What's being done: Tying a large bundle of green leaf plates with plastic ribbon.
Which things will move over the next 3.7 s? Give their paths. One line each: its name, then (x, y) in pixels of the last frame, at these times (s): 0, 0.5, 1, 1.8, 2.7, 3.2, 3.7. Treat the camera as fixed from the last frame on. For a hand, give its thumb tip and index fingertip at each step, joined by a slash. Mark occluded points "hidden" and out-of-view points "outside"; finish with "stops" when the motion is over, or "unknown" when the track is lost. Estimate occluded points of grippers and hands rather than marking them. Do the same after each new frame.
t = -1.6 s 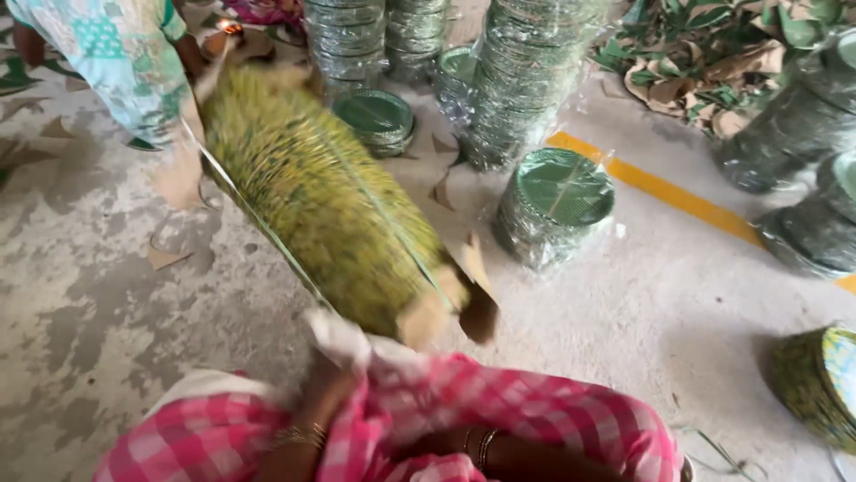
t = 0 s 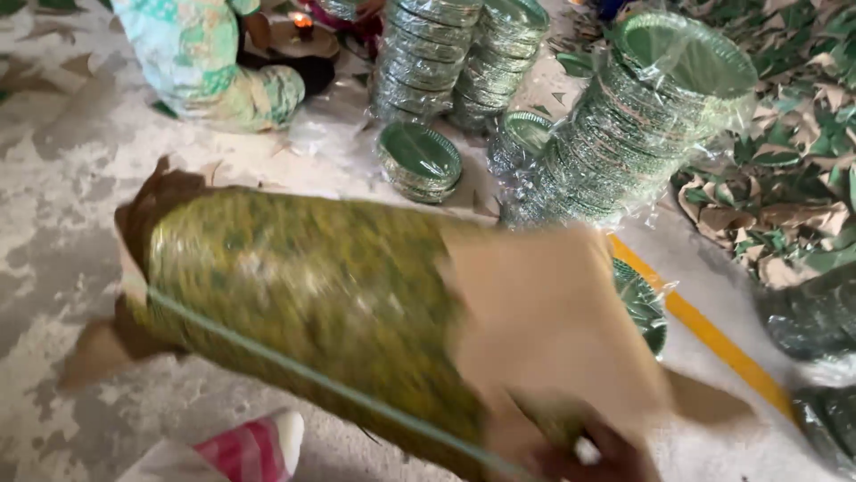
large bundle of green-yellow plates with brown paper ends: (361, 321) (402, 400) (407, 361) (410, 372) (393, 424) (390, 421) (377, 382)
left hand: (426, 456)/(403, 421) (463, 418)/(447, 370) (492, 346)/(475, 301) (449, 382)/(433, 337) (307, 304)/(266, 309) (237, 300)/(194, 335) unknown

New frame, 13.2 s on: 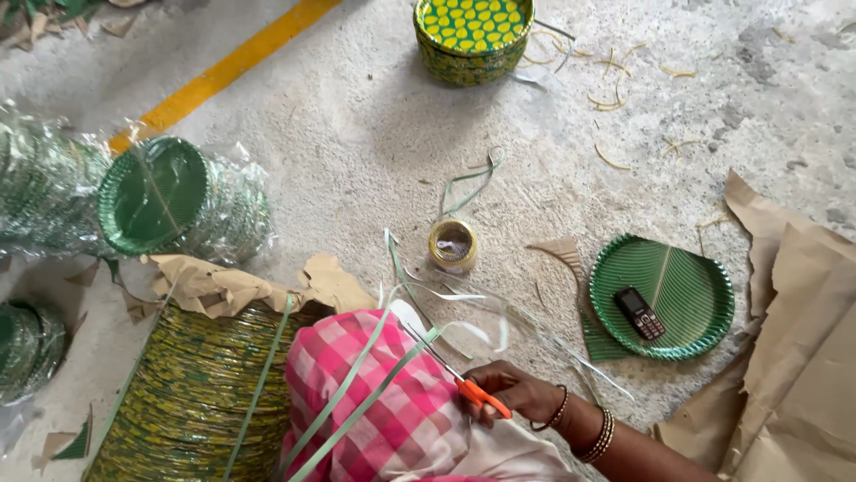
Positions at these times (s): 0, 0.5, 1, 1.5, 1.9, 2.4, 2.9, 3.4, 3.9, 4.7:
orange-handled scissors: (464, 382) (474, 356) (558, 343) hidden hidden hidden hidden hidden hidden hidden
pale green plastic ribbon: hidden hidden (317, 431) (253, 422) (258, 481) outside (206, 453) (214, 446) (205, 473) (193, 476)
right hand: (490, 414)/(475, 412) (477, 370)/(477, 383) (541, 332)/(552, 329) (309, 275)/(299, 262) outside outside (134, 425)/(139, 414) (118, 457)/(141, 439) (59, 442)/(68, 441) (119, 471)/(121, 467)

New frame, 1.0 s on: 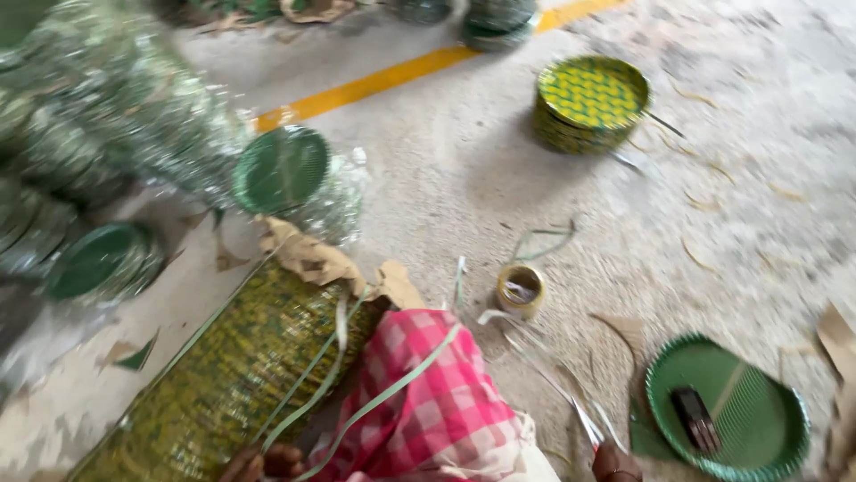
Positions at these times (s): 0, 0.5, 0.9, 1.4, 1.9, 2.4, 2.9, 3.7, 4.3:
pale green plastic ribbon: (350, 418) (332, 377) (299, 437) (232, 444) (247, 399) (260, 393) (248, 414) stops
left hand: (254, 458)/(278, 444) (143, 464)/(153, 454) outside/(272, 470) (196, 401)/(218, 394) (198, 377)/(215, 370) (191, 381)/(203, 373) (197, 384)/(208, 373) (182, 391)/(187, 388) (188, 387)/(193, 385)
right hand: (581, 415)/(592, 417) (422, 271)/(419, 257) (206, 424)/(206, 422) (210, 436)/(199, 436) (203, 349)/(209, 341) (183, 370)/(205, 363) (154, 336)/(161, 338) (185, 381)/(188, 378) (182, 384)/(186, 374)

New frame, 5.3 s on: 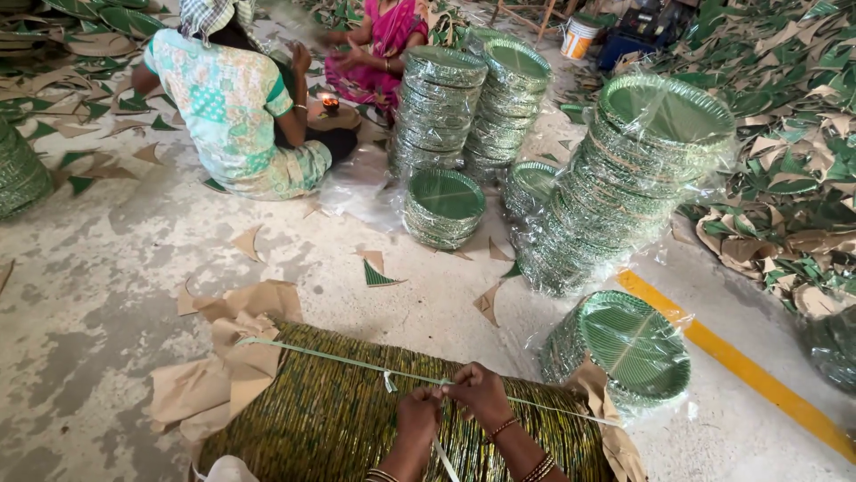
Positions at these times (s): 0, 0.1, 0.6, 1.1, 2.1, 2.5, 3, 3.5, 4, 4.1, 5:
pale green plastic ribbon: (440, 450) (443, 450) (435, 477) outside outside outside (451, 455) (444, 466) (442, 466) (440, 466) (454, 450)
left hand: (438, 392)/(442, 399) (438, 390)/(442, 395) (442, 406)/(439, 410) (434, 422)/(433, 430) (431, 407)/(429, 412) (430, 417)/(430, 413) (431, 386)/(439, 378) (425, 385)/(435, 393) (434, 387)/(444, 378) (437, 393)/(443, 392) (437, 383)/(446, 390)
right hand: (446, 387)/(452, 387) (447, 385)/(447, 390) (475, 353)/(477, 357) (472, 356)/(475, 351) (441, 340)/(439, 344) (442, 340)/(437, 342) (468, 366)/(469, 369) (475, 356)/(474, 358) (448, 377)/(444, 376) (443, 378)/(441, 379) (452, 368)/(451, 376)

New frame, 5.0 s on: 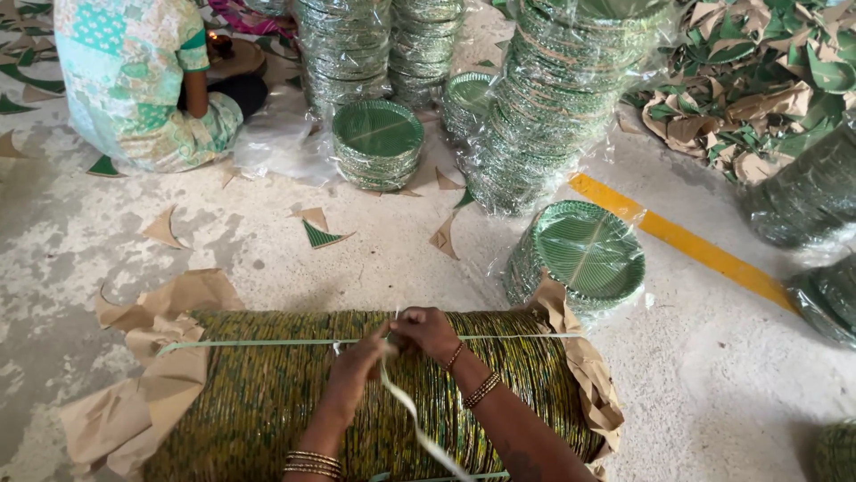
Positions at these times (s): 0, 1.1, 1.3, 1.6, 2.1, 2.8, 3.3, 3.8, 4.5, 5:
pale green plastic ribbon: (408, 404) (428, 407) (427, 405) (427, 405) (435, 412) (436, 411) (432, 407) (435, 411) (452, 416) (440, 418)
left hand: (376, 346)/(388, 349) (384, 344)/(384, 324) (381, 343)/(384, 337) (384, 348)/(385, 344) (383, 339)/(389, 338) (381, 332)/(381, 340) (383, 348)/(380, 329) (381, 346)/(377, 341) (374, 343)/(382, 342) (363, 345)/(369, 335)
right hand: (394, 325)/(395, 333) (390, 335)/(388, 346) (391, 327)/(386, 340) (391, 335)/(381, 336) (393, 338)/(388, 341) (394, 344)/(393, 340) (391, 346)/(386, 340) (394, 345)/(393, 340) (387, 338)/(399, 334) (400, 341)/(398, 333)

